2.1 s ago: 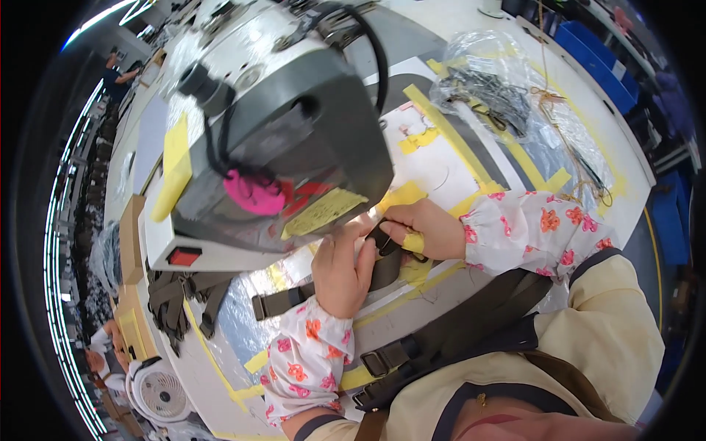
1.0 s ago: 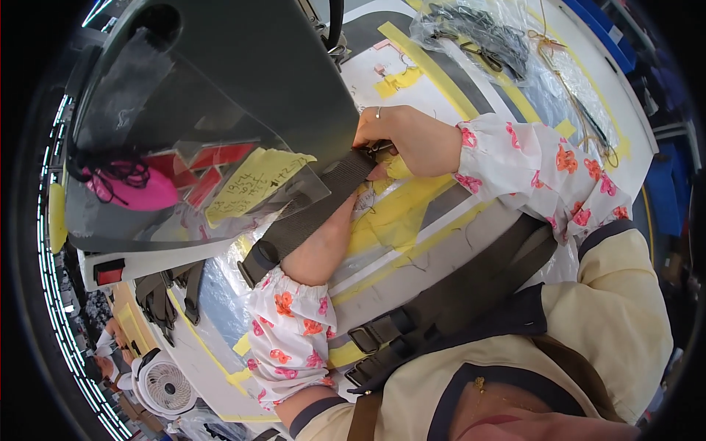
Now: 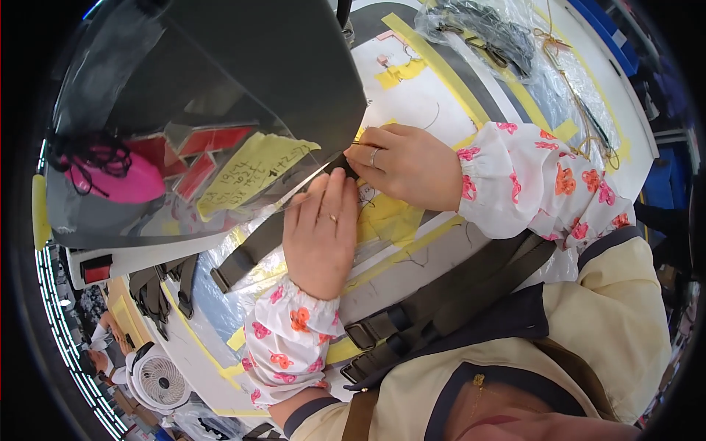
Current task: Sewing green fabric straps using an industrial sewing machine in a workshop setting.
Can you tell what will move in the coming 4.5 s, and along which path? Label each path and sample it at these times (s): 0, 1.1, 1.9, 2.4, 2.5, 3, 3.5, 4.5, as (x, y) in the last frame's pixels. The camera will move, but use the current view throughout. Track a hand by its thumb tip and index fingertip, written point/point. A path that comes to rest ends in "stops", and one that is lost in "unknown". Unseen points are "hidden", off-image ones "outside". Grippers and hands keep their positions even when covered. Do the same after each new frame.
green webbing strap with metal snap hook: (271, 234) (249, 241) (218, 252) (212, 258) (209, 261) (245, 242) (237, 245) (274, 212)
left hand: (345, 202)/(346, 179) (329, 190)/(337, 170) (309, 180)/(316, 167) (306, 180)/(311, 166) (310, 181)/(315, 165) (330, 195)/(332, 190) (318, 184)/(328, 171) (225, 267)/(214, 246)
right hand: (381, 177)/(362, 164) (377, 172)/(368, 168) (369, 150)/(360, 149) (369, 149)/(352, 144) (371, 151)/(352, 144) (375, 173)/(368, 172) (380, 165)/(370, 163) (370, 161)/(362, 156)

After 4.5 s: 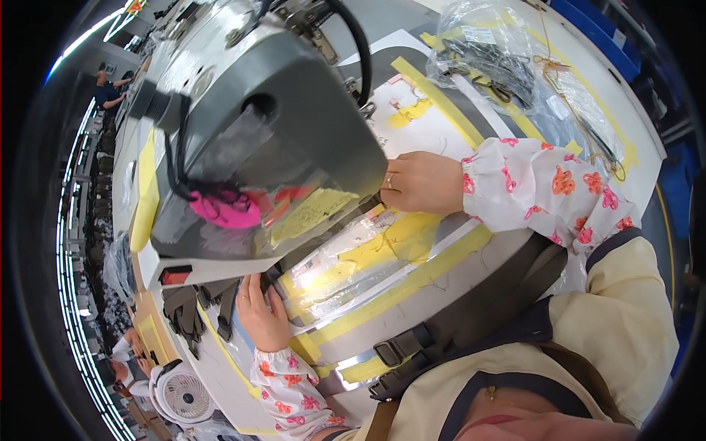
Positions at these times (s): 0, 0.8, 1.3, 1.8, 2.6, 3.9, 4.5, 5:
green webbing strap with metal snap hook: (318, 240) (249, 278) stops
green webbing strap with buckle: (469, 305) (469, 305) (413, 304) (349, 272) (303, 294) (325, 291) (380, 274) (358, 268)
metal snap hook: hidden hidden hidden (484, 93) hidden hidden (394, 215) (434, 223)
left hand: (268, 288)/(259, 268) (272, 307)/(263, 287) (334, 338)/(335, 334) (373, 281)/(364, 253) (376, 229)/(373, 225) (386, 235)/(383, 207) (386, 222)/(385, 223) (409, 251)/(409, 238)
right hand: (401, 197)/(394, 193) (433, 268)/(430, 251) (469, 266)/(474, 251) (498, 94)/(491, 84) (392, 228)/(382, 209) (391, 204)/(403, 226) (399, 215)/(409, 215) (384, 183)/(385, 209)

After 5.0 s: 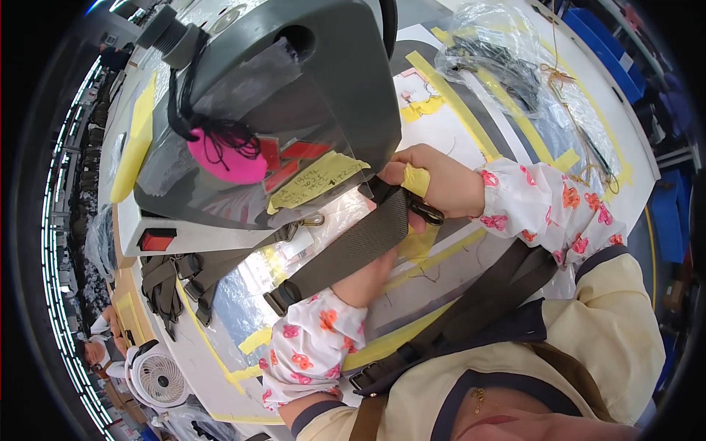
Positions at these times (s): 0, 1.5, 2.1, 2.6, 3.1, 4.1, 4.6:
green webbing strap with buckle: (347, 251) (329, 216) (297, 237) (290, 239) (282, 243) hidden hidden
metal snap hook: (428, 213) (392, 181) (379, 168) (378, 182) hidden hidden hidden
left hand: (399, 239)/(400, 225) (375, 214)/(378, 192) (368, 221)/(373, 200) (366, 211)/(374, 190) (363, 207)/(371, 193) (340, 185)/(341, 175) (345, 192)/(350, 178)
right hand: (382, 167)/(379, 194) (403, 185)/(390, 170) (404, 200)/(386, 186) (405, 193)/(391, 184) (406, 194)/(398, 190) (395, 169)/(389, 169) (393, 173)/(386, 168)

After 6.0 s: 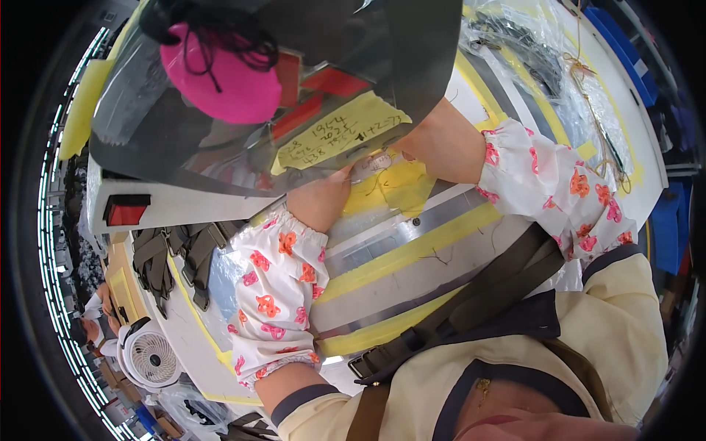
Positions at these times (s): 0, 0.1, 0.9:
green webbing strap with buckle: (234, 228) (234, 228) (310, 192)
left hand: (338, 164)/(350, 152) (337, 176)/(344, 163) (242, 244)/(226, 220)
right hand: (412, 142)/(390, 135) (413, 141)/(394, 136) (419, 158)/(405, 150)

